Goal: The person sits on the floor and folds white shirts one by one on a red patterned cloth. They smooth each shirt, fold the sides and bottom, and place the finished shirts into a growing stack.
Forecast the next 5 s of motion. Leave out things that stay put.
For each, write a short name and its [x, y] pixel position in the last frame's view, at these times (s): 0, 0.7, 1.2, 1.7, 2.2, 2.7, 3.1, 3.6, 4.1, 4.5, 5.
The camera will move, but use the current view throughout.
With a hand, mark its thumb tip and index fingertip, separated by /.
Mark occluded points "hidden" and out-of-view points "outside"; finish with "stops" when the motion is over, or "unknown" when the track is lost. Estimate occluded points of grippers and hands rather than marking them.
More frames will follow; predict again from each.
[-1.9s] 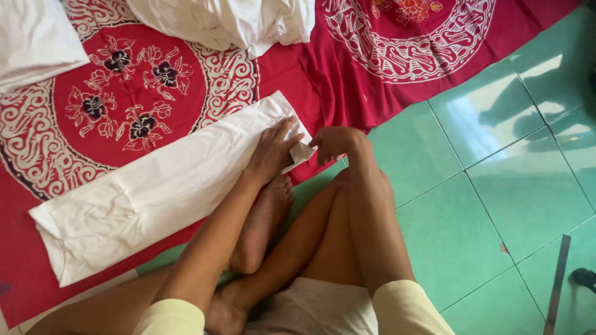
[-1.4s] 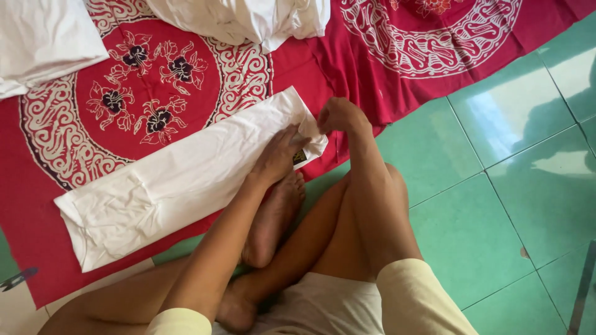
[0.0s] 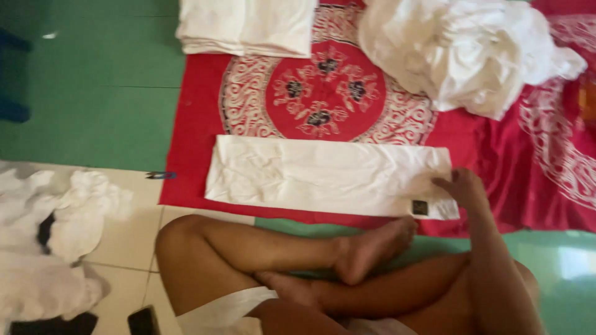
white shirt with a small dark label: [331, 178] [330, 176] [321, 180] [290, 177] [288, 177] [287, 179] [291, 178] [293, 177] [290, 175] [246, 172] [243, 177]
right hand: [432, 179]/[452, 182] [419, 172]/[431, 165] [420, 173]/[436, 162] [365, 169]/[376, 141] [357, 171]/[366, 166] [366, 195]/[373, 158] [372, 210]/[379, 153] [404, 183]/[387, 157] [393, 169]/[380, 161] [271, 142]/[275, 136] [212, 143]/[216, 137]

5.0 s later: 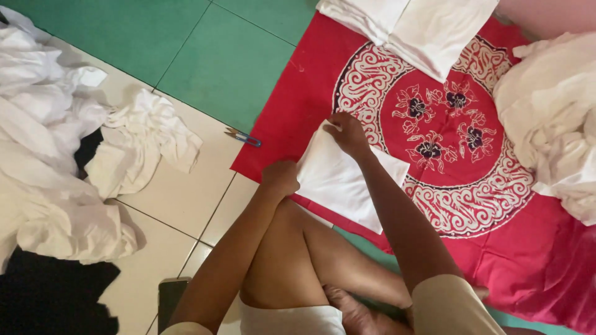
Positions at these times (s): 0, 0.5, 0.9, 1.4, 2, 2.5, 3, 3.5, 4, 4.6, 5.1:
white shirt with a small dark label: [346, 179] [353, 186] [444, 193] [465, 162] [409, 194] [407, 196] [418, 191] [408, 190] [411, 190] [437, 199] [457, 156]
left hand: [296, 186]/[294, 180] [301, 188]/[297, 181] [399, 165]/[407, 157] [406, 160]/[412, 157] [374, 230]/[379, 218] [415, 162]/[425, 143] [430, 169]/[422, 156] [386, 170]/[381, 155] [386, 176]/[387, 145] [424, 199]/[435, 170] [393, 148]/[397, 134]
right hand: [323, 127]/[328, 122] [350, 142]/[351, 135] [507, 175]/[516, 164] [500, 201]/[510, 190] [420, 249]/[421, 239] [419, 243]/[426, 245] [434, 228]/[438, 224] [464, 184]/[467, 181] [443, 209]/[446, 206] [435, 189]/[422, 188] [448, 160]/[459, 155]

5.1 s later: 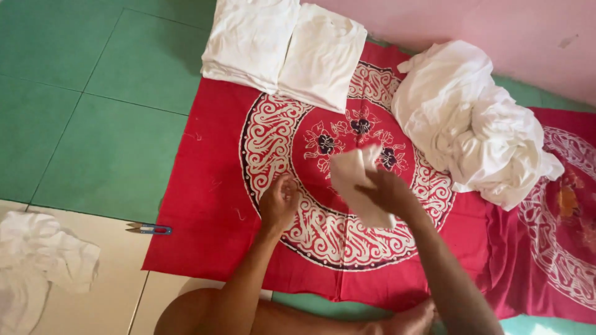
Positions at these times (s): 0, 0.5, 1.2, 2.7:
white shirt with a small dark label: [361, 184] [331, 31] [324, 36] [322, 51]
left hand: [299, 194]/[299, 178] [314, 197]/[298, 168] stops
right hand: [355, 191]/[364, 182] [344, 31]/[336, 22] [344, 15]/[328, 7] [295, 57]/[320, 20]

